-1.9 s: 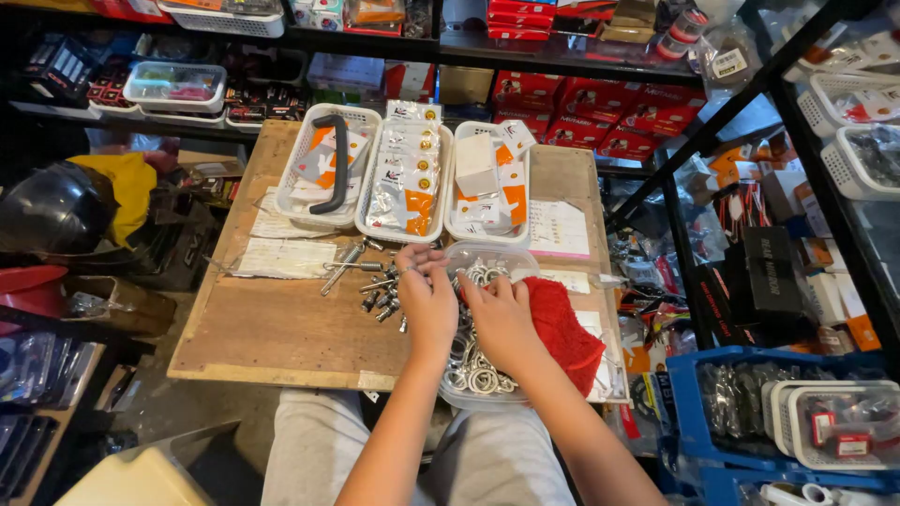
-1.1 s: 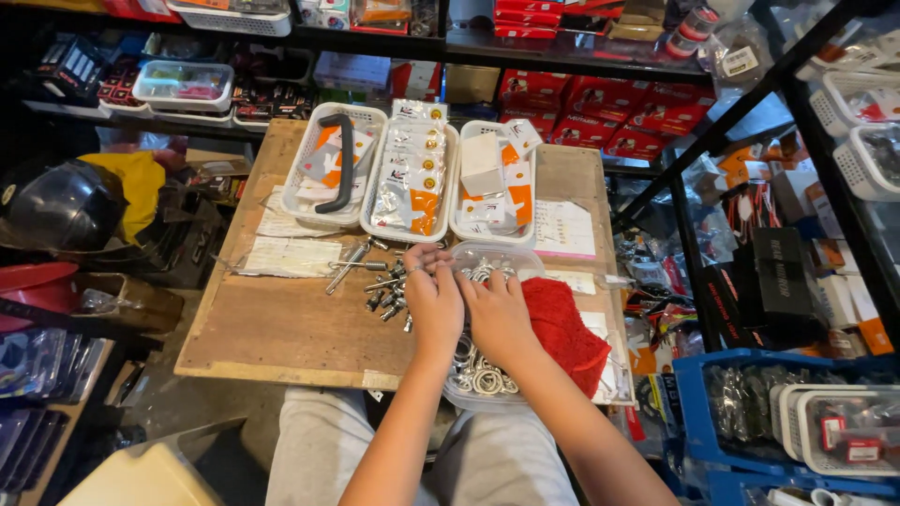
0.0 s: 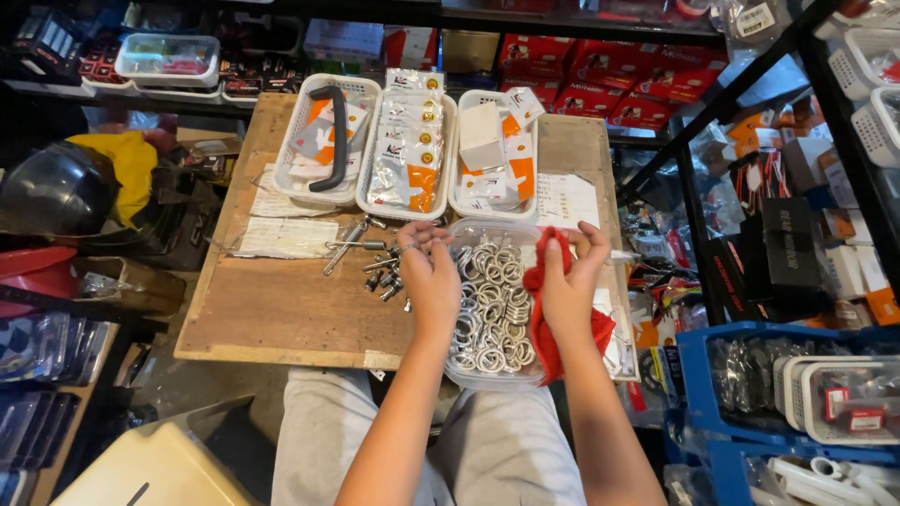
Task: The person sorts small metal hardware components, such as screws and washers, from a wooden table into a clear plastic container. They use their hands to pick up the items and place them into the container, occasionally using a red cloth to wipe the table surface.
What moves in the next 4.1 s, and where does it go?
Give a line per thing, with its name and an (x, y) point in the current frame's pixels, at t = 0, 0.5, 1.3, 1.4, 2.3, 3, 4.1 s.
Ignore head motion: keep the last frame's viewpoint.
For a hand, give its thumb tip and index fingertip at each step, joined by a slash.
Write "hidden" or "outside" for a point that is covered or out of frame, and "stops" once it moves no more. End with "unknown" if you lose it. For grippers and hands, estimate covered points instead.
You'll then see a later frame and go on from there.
clear plastic container of metal rings: (495, 304) (494, 310) (525, 285) (528, 286) (531, 286) (533, 276) (528, 283)
red cloth: (560, 306) (560, 339) (567, 344) (569, 348) (555, 351) (563, 341) (562, 349)
left hand: (436, 242)/(430, 226) (458, 257)/(447, 229) (473, 259)/(469, 240) (474, 258)/(470, 242) (478, 255)/(474, 231) (476, 261)/(477, 240) (472, 265)/(471, 243)
right hand: (558, 243)/(586, 225) (532, 286)/(537, 290) (566, 278)/(581, 263) (567, 278)/(579, 261) (575, 275)/(583, 260) (572, 281)/(585, 270) (568, 282)/(579, 268)

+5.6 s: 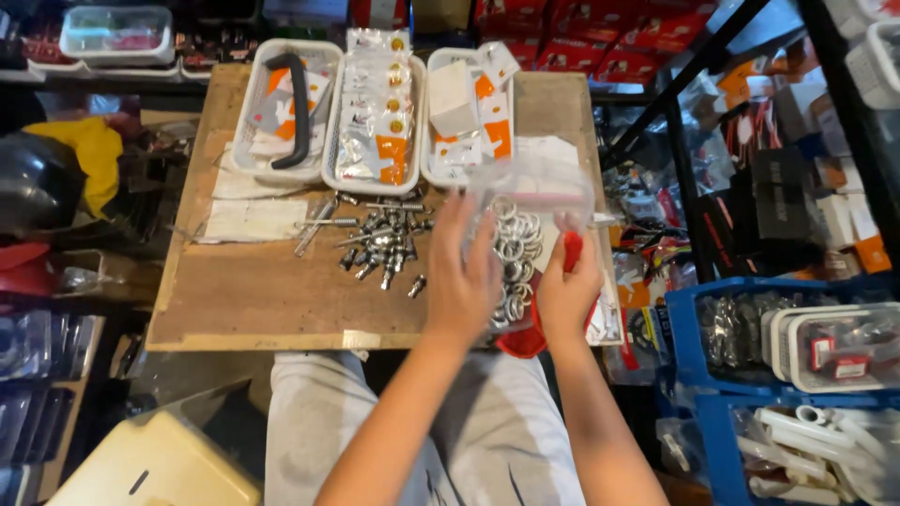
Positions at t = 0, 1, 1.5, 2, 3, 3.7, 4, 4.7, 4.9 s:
clear plastic container of metal rings: (529, 246) (509, 240) (509, 248) (516, 239) stops
red cloth: (534, 323) (538, 327) (555, 331) (613, 271) (562, 336) (561, 334) (559, 342) stops
left hand: (484, 241)/(491, 205) (536, 277)/(520, 261) (548, 284)/(525, 232) (619, 321)/(634, 278) (480, 340)/(450, 282) (377, 272)/(379, 248) (375, 270)/(373, 251) (381, 215)/(380, 204) (473, 207)/(477, 200)
right hand: (558, 236)/(565, 218) (553, 234)/(560, 224) (583, 225)/(571, 225) (679, 265)/(658, 221) (609, 260)/(604, 238) (586, 260)/(596, 235) (586, 259)/(594, 239) stops

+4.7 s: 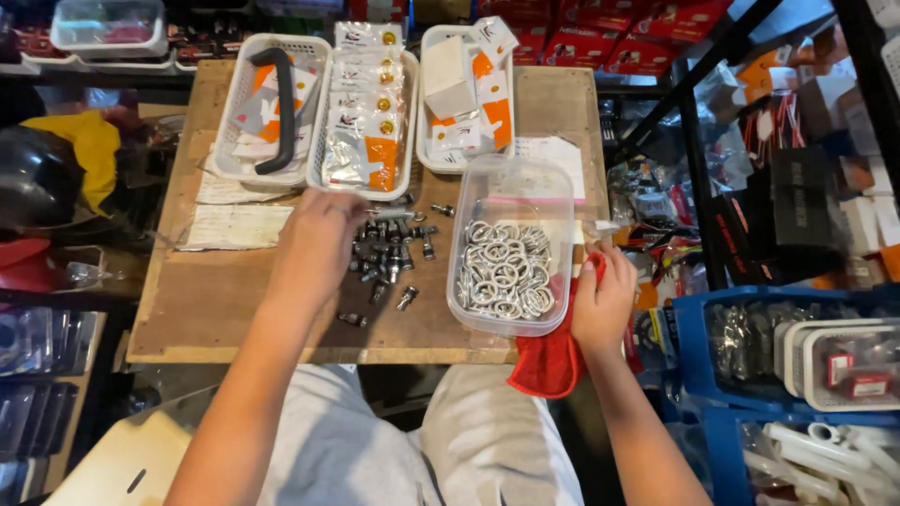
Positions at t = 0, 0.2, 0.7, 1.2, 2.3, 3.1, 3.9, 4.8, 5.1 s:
metal spring with long hook: (317, 231) (317, 231) (317, 231) (317, 231) (317, 231) (317, 231) (317, 231) (298, 205) (546, 226)
small metal fitting: (352, 319) (352, 319) (352, 319) (352, 319) (352, 319) (324, 336) hidden hidden hidden
left hand: (364, 223)/(363, 211) (462, 214)/(467, 206) (447, 212)/(453, 196) (484, 195)/(479, 208) (473, 194)/(481, 174) (359, 333)/(325, 308) (413, 269)/(370, 237) (291, 213)/(297, 212) (531, 221)/(536, 222)

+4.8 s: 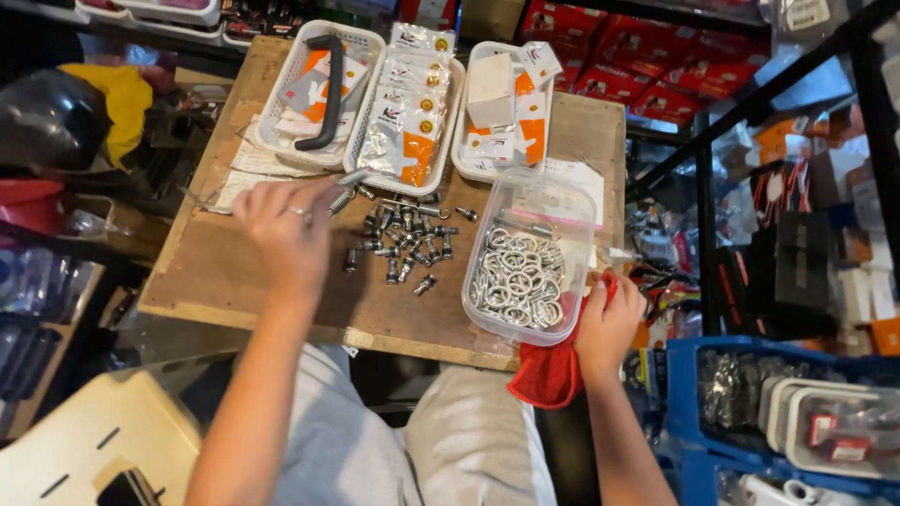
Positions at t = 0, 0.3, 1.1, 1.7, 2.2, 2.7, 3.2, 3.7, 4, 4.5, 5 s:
metal spring with long hook: (346, 180) (575, 240) (546, 231) (553, 230) (553, 229) (535, 229) stops
metal spring with long loop: (339, 202) (339, 202) (339, 202) (339, 202) (339, 202) (339, 202) (336, 212) (473, 197) (563, 212) (549, 225) (552, 224)
left hand: (338, 187)/(345, 186) (564, 232)/(569, 235) (537, 209)/(532, 214) (545, 218)/(539, 221) (530, 216)/(535, 214) (380, 201)/(393, 185) (339, 228)/(327, 214) (453, 207)/(467, 184) (546, 211)/(553, 213) (531, 217)/(533, 227) (536, 211)/(541, 210)

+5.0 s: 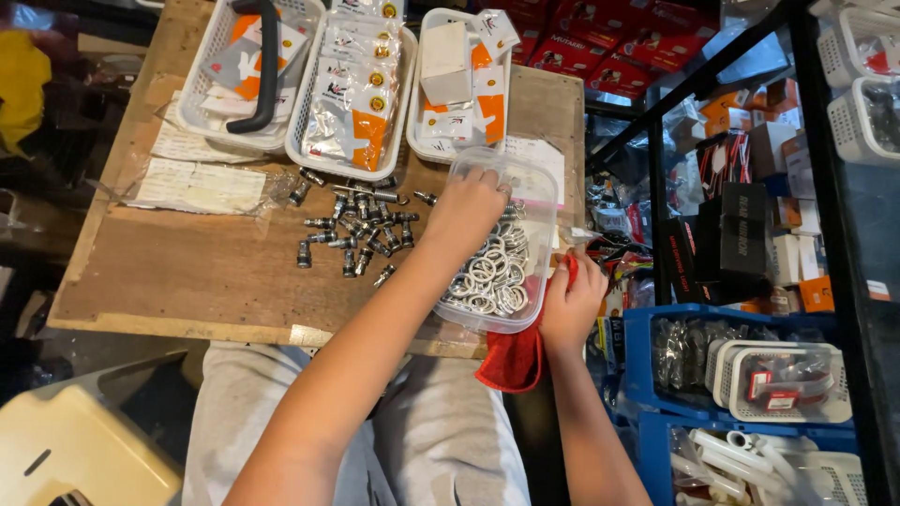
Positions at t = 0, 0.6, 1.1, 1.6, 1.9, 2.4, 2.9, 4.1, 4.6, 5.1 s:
metal spring with long hook: (371, 193) (371, 193) (371, 193) (371, 193) (373, 192) (377, 191) (380, 191) (529, 201) (506, 206) (508, 207)
left hand: (492, 195)/(497, 193) (505, 188)/(529, 162) (312, 216)/(318, 202) (366, 209)/(361, 191) (379, 209)/(390, 196) (389, 205)/(395, 197) (381, 203)/(388, 200) (534, 210)/(530, 197) (480, 206)/(484, 207) (503, 231)/(503, 203)

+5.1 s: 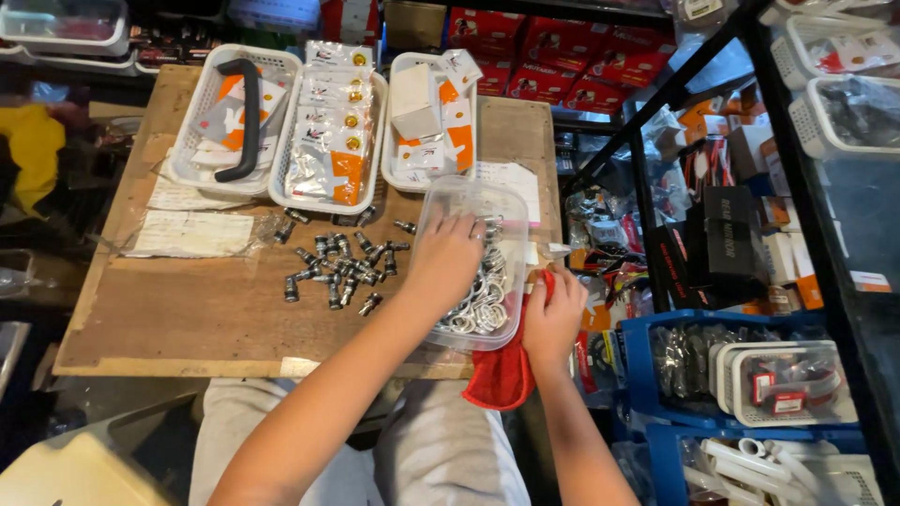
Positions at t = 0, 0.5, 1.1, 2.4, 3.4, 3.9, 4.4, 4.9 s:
left hand: (483, 248)/(480, 222) (393, 265)/(400, 246) (391, 257)/(387, 243) (495, 241)/(512, 230) (399, 293)/(389, 262) (401, 282)/(397, 259) (403, 225)/(401, 216) (497, 242)/(503, 240)

